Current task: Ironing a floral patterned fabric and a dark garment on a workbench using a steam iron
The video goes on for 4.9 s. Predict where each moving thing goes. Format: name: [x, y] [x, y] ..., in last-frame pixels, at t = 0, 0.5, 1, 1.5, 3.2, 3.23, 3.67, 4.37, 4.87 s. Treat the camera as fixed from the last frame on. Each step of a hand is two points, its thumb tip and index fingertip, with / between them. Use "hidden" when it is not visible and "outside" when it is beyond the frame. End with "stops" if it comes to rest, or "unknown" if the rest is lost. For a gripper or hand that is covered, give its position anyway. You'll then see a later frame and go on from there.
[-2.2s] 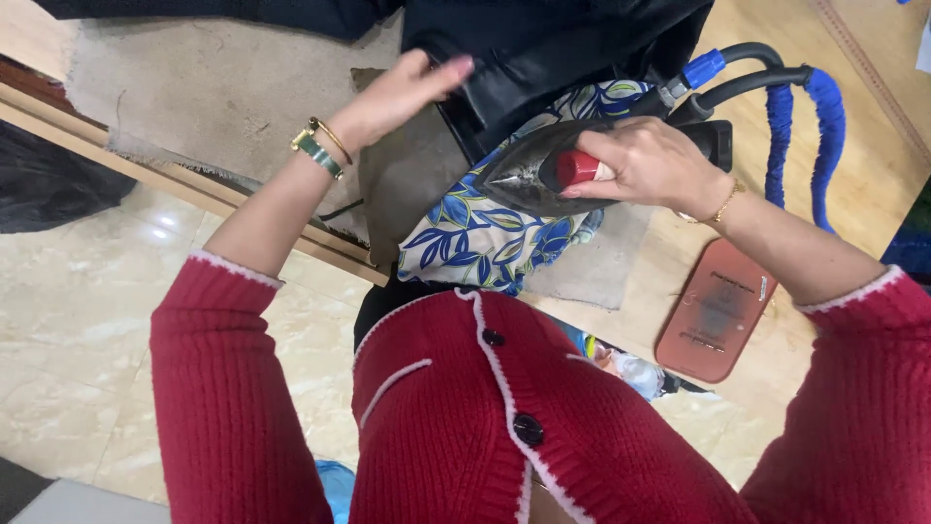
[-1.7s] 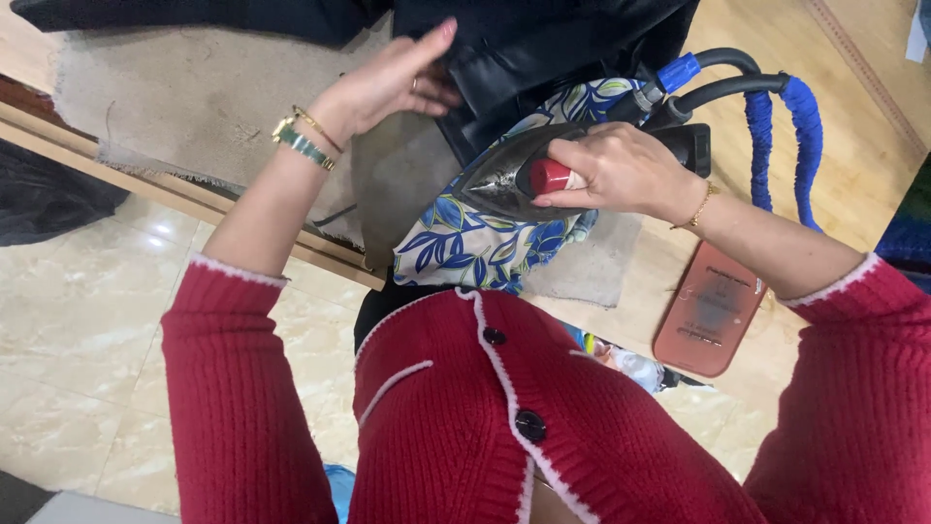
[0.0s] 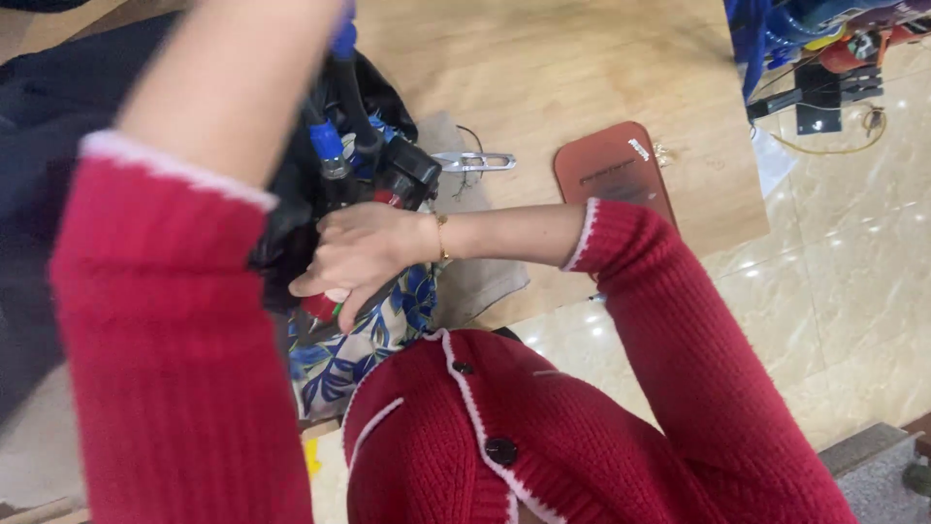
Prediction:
steam iron with red handle: [356, 247] [346, 249] [333, 263] [342, 266] [607, 206] [615, 203] [610, 214] [600, 220] [600, 220]
blue floral cloth: [361, 332] [361, 332] [361, 332] [361, 332] [361, 332] [361, 332] [361, 332] [445, 115] [388, 118]
dark trousers with leather trim: [87, 116] [87, 116] [87, 116] [87, 116] [87, 116] [87, 116] [210, 254] [214, 263] [196, 243]
right hand: [352, 338]/[312, 287] [347, 338]/[312, 290] [335, 334]/[311, 289] [346, 322]/[331, 271] [583, 227]/[594, 195] [592, 220]/[605, 190] [543, 214]/[554, 190] [517, 2]/[526, 5] [266, 282]/[255, 226]

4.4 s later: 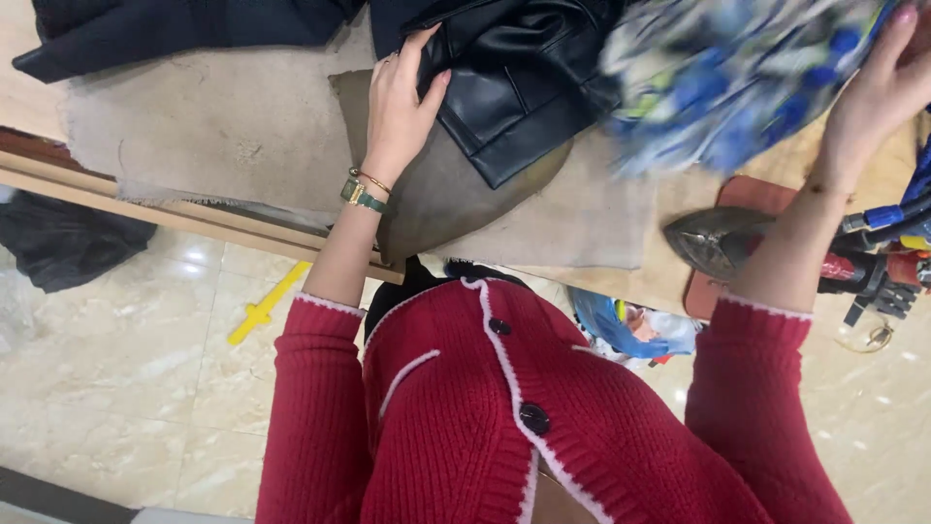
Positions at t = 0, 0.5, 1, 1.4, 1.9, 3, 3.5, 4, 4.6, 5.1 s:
blue floral cloth: [735, 73] [736, 35] stops
dark trousers with leather trim: [480, 58] [479, 34] [474, 39] [469, 20] [470, 27] [483, 76] [467, 58] [466, 72] [466, 13] outside
left hand: [441, 70]/[436, 26] [476, 96]/[432, 45] [499, 156]/[442, 86] [492, 157]/[440, 84] [494, 158]/[445, 74] [370, 28]/outside [507, 192]/[513, 137] [439, 194]/[424, 162] [38, 48]/outside [177, 71]/[169, 96]
right hand: [887, 17]/[891, 25] [477, 111]/[503, 56] [553, 72]/[564, 33] [489, 66]/[507, 42] [577, 42]/[597, 4] [418, 281]/[383, 277] [557, 123]/[544, 93] [585, 107]/[580, 82] [501, 98]/[545, 43] [545, 9]/[574, 10]

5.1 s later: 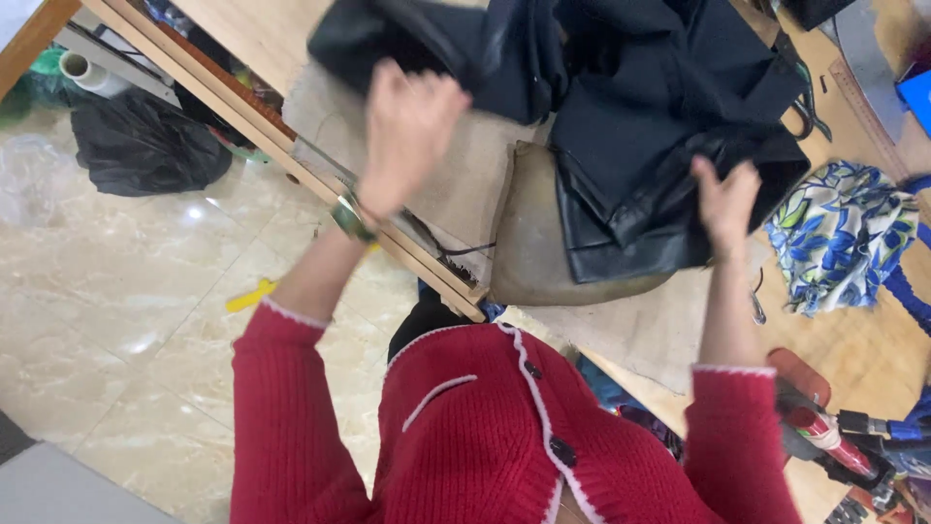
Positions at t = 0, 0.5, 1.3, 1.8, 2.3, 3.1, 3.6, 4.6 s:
dark trousers with leather trim: [626, 102] [584, 130] [576, 118] [649, 111] [735, 80] [609, 162] [632, 140] [663, 135]
left hand: [462, 88]/[443, 100] [628, 278]/[642, 260] [493, 226]/[447, 198] [493, 208]/[521, 172] [571, 125]/[614, 98] [573, 127]/[551, 117] [564, 64]/[546, 79] [596, 241]/[578, 172]
right hand: [698, 154]/[717, 164] [732, 86]/[758, 50] [597, 196]/[584, 166] [815, 157]/[747, 89] unknown

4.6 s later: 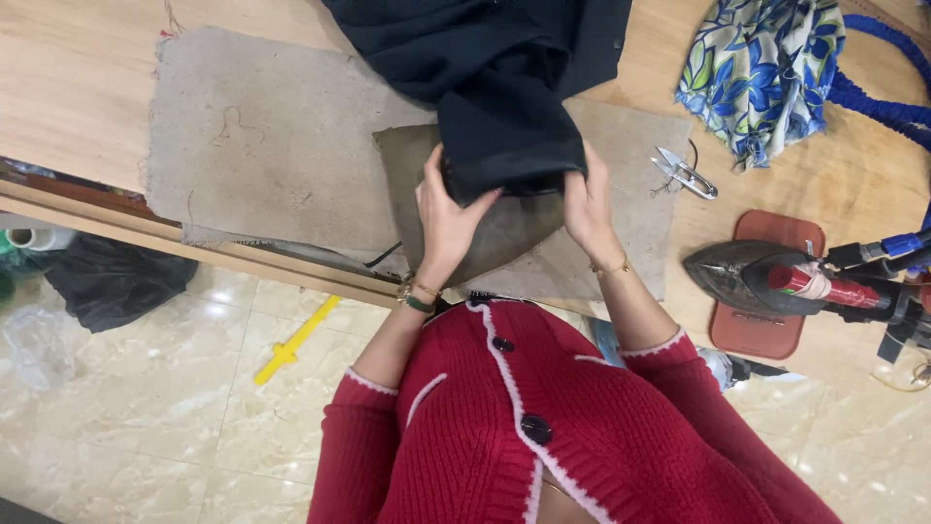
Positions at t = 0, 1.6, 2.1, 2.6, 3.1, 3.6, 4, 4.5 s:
dark trousers with leather trim: [495, 73] [425, 116] [424, 129] [472, 115] [468, 142] [493, 88] [483, 90] [481, 81]
left hand: [494, 202]/[443, 145] outside [374, 123]/[376, 109] [411, 98]/[388, 98] [458, 199]/[437, 190] [392, 84]/[388, 98] [408, 106]/[376, 75] [454, 191]/[461, 155]
right hand: [572, 150]/[546, 127] [492, 353]/[458, 312] [498, 171]/[500, 160] [582, 122]/[570, 107] [591, 126]/[586, 126] [629, 65]/[615, 64] [582, 106]/[588, 91] [623, 118]/[610, 94]

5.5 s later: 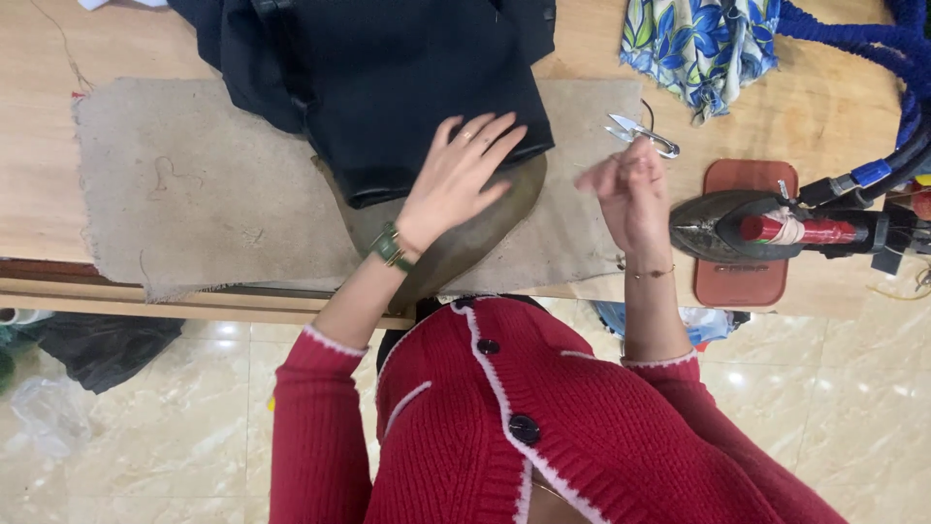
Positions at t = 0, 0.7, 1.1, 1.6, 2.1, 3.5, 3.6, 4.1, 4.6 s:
dark trousers with leather trim: [400, 73] [395, 72] [411, 88] [412, 87] [409, 89] [407, 87] [409, 87] [410, 91] [415, 117]
silver thread snips: [644, 137] [644, 137] [644, 137] [628, 132] [638, 141] [574, 154] [610, 141] [639, 129] hidden
left hand: [499, 177]/[519, 134] [549, 95]/[530, 82] [521, 112]/[519, 120] [539, 159]/[518, 127] [538, 150]/[513, 127] [544, 136]/[525, 122] [544, 136]/[525, 120] [535, 189]/[543, 173] [398, 181]/[366, 184]
right hand: [640, 161]/[628, 176] [541, 148]/[553, 127] [589, 121]/[582, 133] [621, 144]/[638, 117] [656, 130]/[638, 138] [566, 162]/[582, 162] [606, 142]/[598, 142] [620, 118]/[615, 123] [545, 111]/[550, 131]

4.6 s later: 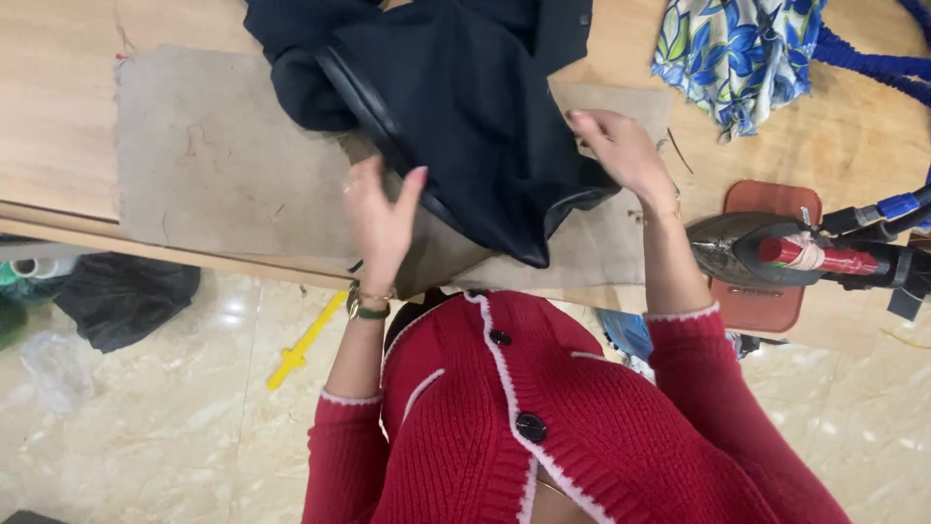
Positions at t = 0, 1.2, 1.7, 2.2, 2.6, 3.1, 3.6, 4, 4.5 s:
blue floral cloth: [735, 55] [735, 55] [735, 55] [735, 55] [734, 57] [687, 85] [488, 230] [555, 248] [495, 259]
dark trousers with leather trim: [444, 109] [435, 98] [437, 113] [428, 100] stops
left hand: [421, 170]/[389, 170] [369, 190]/[391, 169] [380, 196]/[356, 193] [401, 212]/[414, 191] [465, 245]/[443, 193] [520, 228]/[518, 183] [457, 191]/[452, 194] [513, 310]/[523, 294] [429, 240]/[413, 239]
right hand: [573, 115]/[575, 135] [597, 131]/[593, 130] [564, 144]/[562, 139] [569, 125]/[568, 115] [691, 86]/[714, 71] [732, 84]/[717, 97] [504, 252]/[500, 225] [518, 306]/[485, 262] [577, 236]/[583, 247]

